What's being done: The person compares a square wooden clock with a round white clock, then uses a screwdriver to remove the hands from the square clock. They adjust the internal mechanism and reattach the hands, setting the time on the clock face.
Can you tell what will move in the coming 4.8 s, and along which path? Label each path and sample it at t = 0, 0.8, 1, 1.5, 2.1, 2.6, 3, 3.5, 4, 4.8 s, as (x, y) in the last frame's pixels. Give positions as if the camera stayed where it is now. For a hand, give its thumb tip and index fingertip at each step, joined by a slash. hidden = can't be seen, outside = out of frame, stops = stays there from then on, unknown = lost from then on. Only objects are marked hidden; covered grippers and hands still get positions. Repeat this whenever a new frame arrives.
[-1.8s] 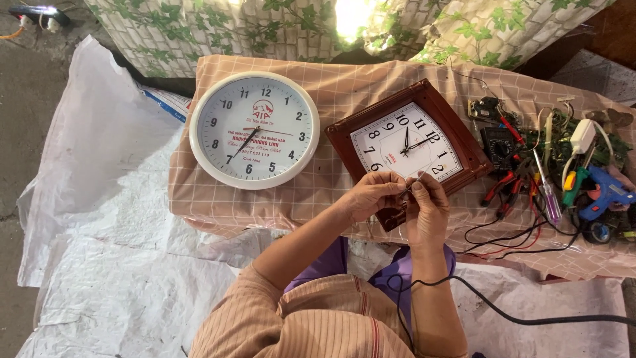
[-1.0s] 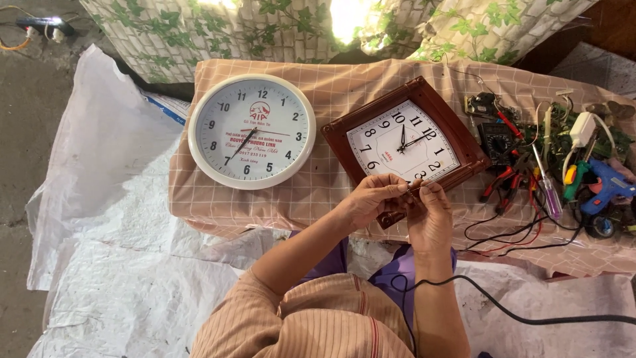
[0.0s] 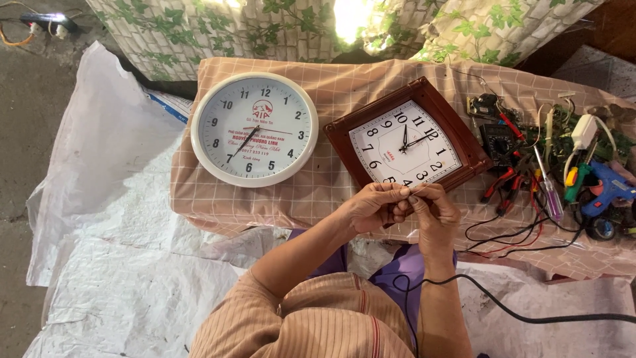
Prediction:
thin red clock second hand: (410, 196) (405, 192) (403, 195) (400, 195) (395, 197) (390, 200) (396, 199) stops
left hand: (408, 191)/(409, 194) (405, 188)/(405, 178) (400, 190)/(400, 179) (388, 196)/(395, 197) (388, 194)/(388, 191) (387, 200)/(388, 194) (385, 204)/(387, 199) (388, 209)/(392, 201) (393, 209)/(395, 197) (389, 209)/(391, 201)
right hand: (411, 196)/(412, 192) (412, 195)/(416, 187) (408, 201)/(412, 188) (406, 200)/(405, 193) (401, 201)/(403, 196) (392, 202)/(399, 198) (394, 204)/(403, 201) stops

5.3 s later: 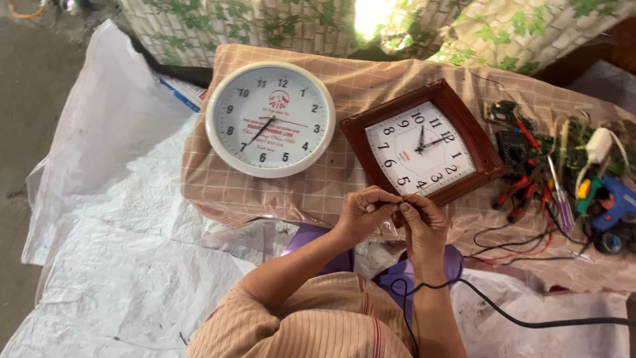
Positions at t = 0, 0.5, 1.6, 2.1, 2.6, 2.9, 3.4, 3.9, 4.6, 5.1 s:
thin red clock second hand: (407, 191) (376, 178) (366, 168) (371, 168) (377, 164) (376, 162) (378, 170) (381, 172) (359, 163) (357, 167)
left hand: (399, 205)/(400, 198) (365, 192)/(369, 183) (351, 185)/(350, 179) (353, 186)/(355, 181) (360, 187)/(361, 180) (366, 184)/(363, 178) (366, 186)/(362, 180) (365, 188)/(363, 183) (343, 184)/(342, 179) (340, 179)/(339, 179)
right hand: (399, 203)/(403, 200) (372, 189)/(375, 185) (356, 179)/(359, 178) (358, 181)/(361, 179) (365, 184)/(369, 181) (370, 185)/(373, 182) (370, 184)/(374, 183) (369, 187)/(372, 184) (346, 181)/(347, 179) (342, 180)/(340, 178)

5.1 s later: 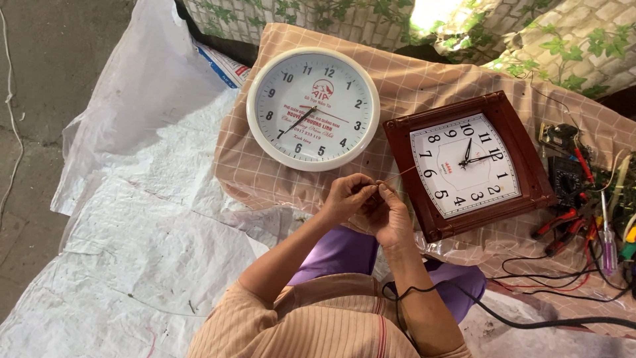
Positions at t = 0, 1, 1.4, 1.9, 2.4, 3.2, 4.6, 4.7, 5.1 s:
square wooden clock: (466, 163) (466, 163) (466, 163) (466, 163) (466, 163) (466, 163) (478, 174) stops
thin red clock second hand: (397, 175) (389, 172) (368, 177) (364, 175) (363, 176) hidden (359, 173) stops
left hand: (377, 185)/(375, 185) (371, 189)/(371, 191) (363, 187)/(366, 181) (317, 171)/(321, 160) (358, 192)/(357, 182) (364, 194)/(366, 177) (416, 170)/(415, 150) (422, 172)/(431, 148) (470, 179)/(463, 172)
right hand: (378, 186)/(377, 183) (373, 186)/(372, 188) (370, 177)/(370, 180) (366, 174)/(363, 176) (366, 173)/(366, 172) (430, 210)/(429, 202) (505, 237)/(527, 228) (501, 222)/(507, 213) (484, 174)/(477, 160)

